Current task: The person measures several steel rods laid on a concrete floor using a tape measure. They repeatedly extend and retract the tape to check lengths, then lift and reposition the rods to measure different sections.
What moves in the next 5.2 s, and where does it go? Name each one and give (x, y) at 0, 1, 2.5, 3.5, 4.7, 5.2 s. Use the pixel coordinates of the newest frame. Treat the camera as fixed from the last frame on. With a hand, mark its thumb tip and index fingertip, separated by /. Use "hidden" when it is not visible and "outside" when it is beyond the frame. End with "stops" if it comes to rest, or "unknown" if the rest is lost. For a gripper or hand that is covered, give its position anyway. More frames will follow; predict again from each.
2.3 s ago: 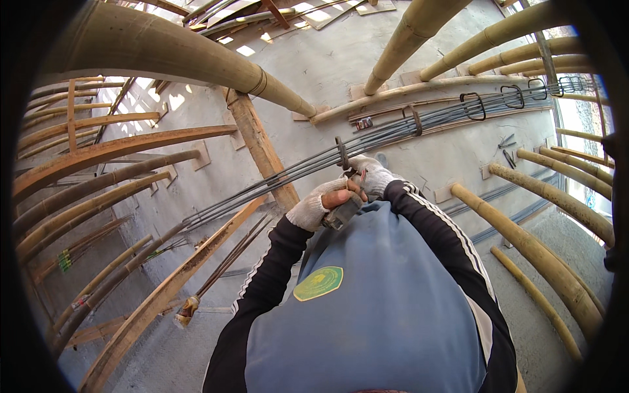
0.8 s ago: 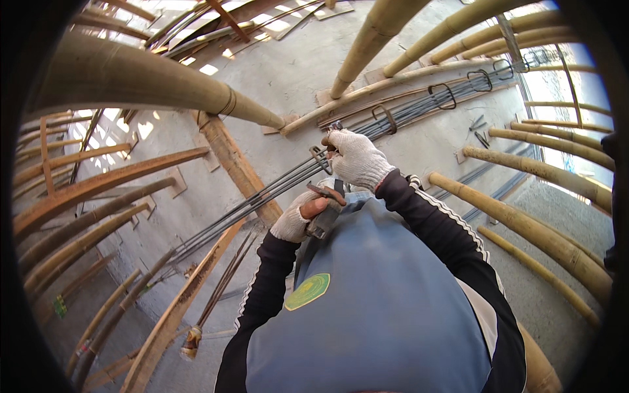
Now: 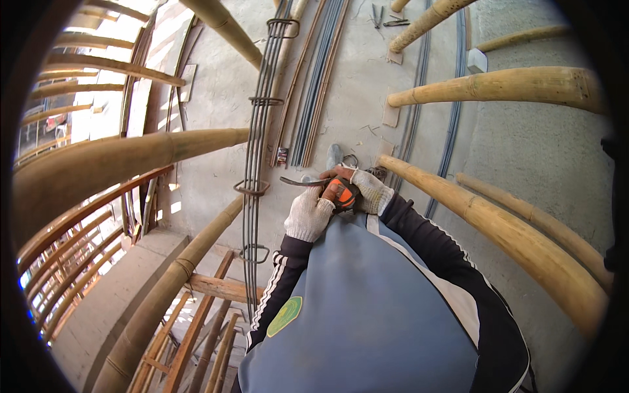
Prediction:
orange and black tape measure: (340, 193) (386, 203) (353, 182) (397, 165) (386, 125) (338, 127)
rectangular steel stirrup: hidden hidden (350, 169) (388, 145) (353, 121) (300, 141)
left hand: (333, 188)/(330, 188) (324, 205)/(320, 210) (315, 218)/(313, 233) (340, 201)/(334, 204) (316, 225)/(317, 221) (301, 230)/(305, 224)
right hand: (339, 169)/(324, 179) (389, 190)/(386, 193) (352, 170)/(358, 171) (395, 147)/(398, 145) (363, 117)/(365, 113) (311, 128)/(307, 126)

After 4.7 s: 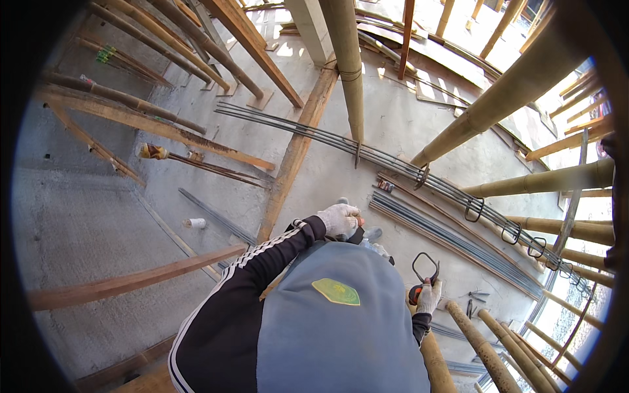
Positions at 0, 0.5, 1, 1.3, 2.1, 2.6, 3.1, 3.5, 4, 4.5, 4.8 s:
orange and black tape measure: (417, 295) (445, 265) (444, 208) (427, 183) (345, 111) (296, 88) (276, 83) (278, 84) (256, 83) hidden hidden
rectangular steel stirrup: (426, 268) (440, 230) (431, 171) (413, 141) (312, 91) (264, 77) (246, 79) (246, 84) (229, 78) (226, 108) (260, 119)
left hand: (361, 223)/(360, 224) (362, 209)/(363, 213) (301, 155)/(309, 161) (265, 141)/(273, 144) (257, 153)/(264, 156) (250, 141)/(257, 143) (240, 164)/(247, 165) (230, 140)/(235, 141) (225, 135)/(231, 137) (239, 160)/(245, 162) (244, 159)/(251, 162)
right hand: (428, 278)/(429, 279) (450, 243)/(451, 240) (449, 185)/(450, 181) (431, 156)/(433, 153) (336, 92)/(337, 87) (283, 77)/(283, 72) (257, 74)/(259, 71) (264, 73)/(263, 73) (242, 76)/(241, 72) (233, 101)/(234, 100) (272, 109)/(271, 109)

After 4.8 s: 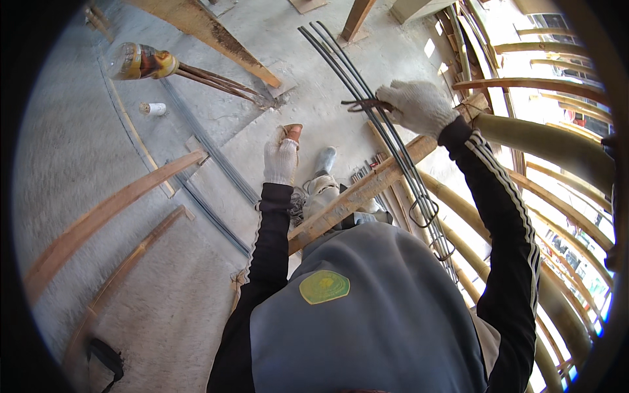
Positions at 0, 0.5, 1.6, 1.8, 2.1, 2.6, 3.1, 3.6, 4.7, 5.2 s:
orange and black tape measure: hidden hidden (466, 234) (456, 262) (452, 275) (450, 269) (447, 259) (453, 252) (439, 255) (452, 253)
rectangular steel stirrup: (366, 104) (387, 146) (393, 148) (392, 144) (387, 140) (399, 151) (411, 164) stops
left hand: (297, 127)/(300, 131) (317, 131)/(318, 134) (375, 145)/(369, 137) (379, 145)/(374, 129) (379, 143)/(378, 129) (431, 180)/(426, 167) (458, 239)/(465, 234) (457, 255)/(454, 244) (450, 266)/(454, 247) (448, 262)/(465, 254)
right hand: (388, 103)/(384, 97) (407, 145)/(403, 138) (488, 217)/(477, 208) (477, 246)/(469, 238) (472, 263)/(465, 255) (466, 267)/(461, 257) (451, 265)/(454, 254) (457, 259)/(461, 251) (446, 255)/(438, 246) (457, 258)/(448, 246)

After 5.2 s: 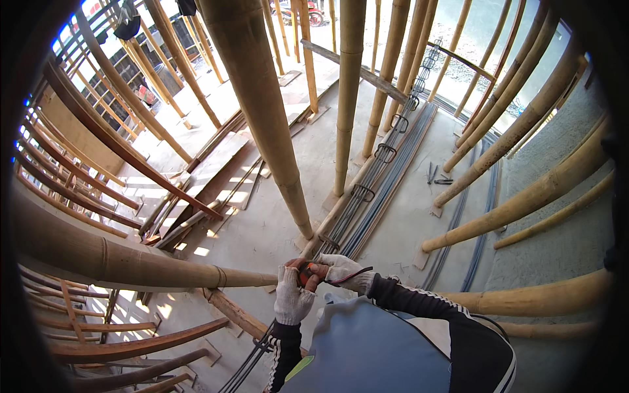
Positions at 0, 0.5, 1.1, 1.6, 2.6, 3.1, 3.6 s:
orange and black tape measure: (308, 275) (311, 277) (305, 266) (306, 269) (309, 270) (322, 264) (374, 226)
left hand: (316, 277)/(302, 260) (315, 281)/(306, 261) (308, 271)/(295, 254) (308, 274)/(294, 254) (314, 279)/(302, 260) (327, 276)/(318, 256) (374, 232)/(369, 216)
right hand: (310, 265)/(309, 272) (312, 267)/(311, 277) (345, 250)/(336, 248) (323, 259)/(320, 254) (319, 275)/(314, 268) (333, 272)/(330, 266) (376, 226)/(374, 220)

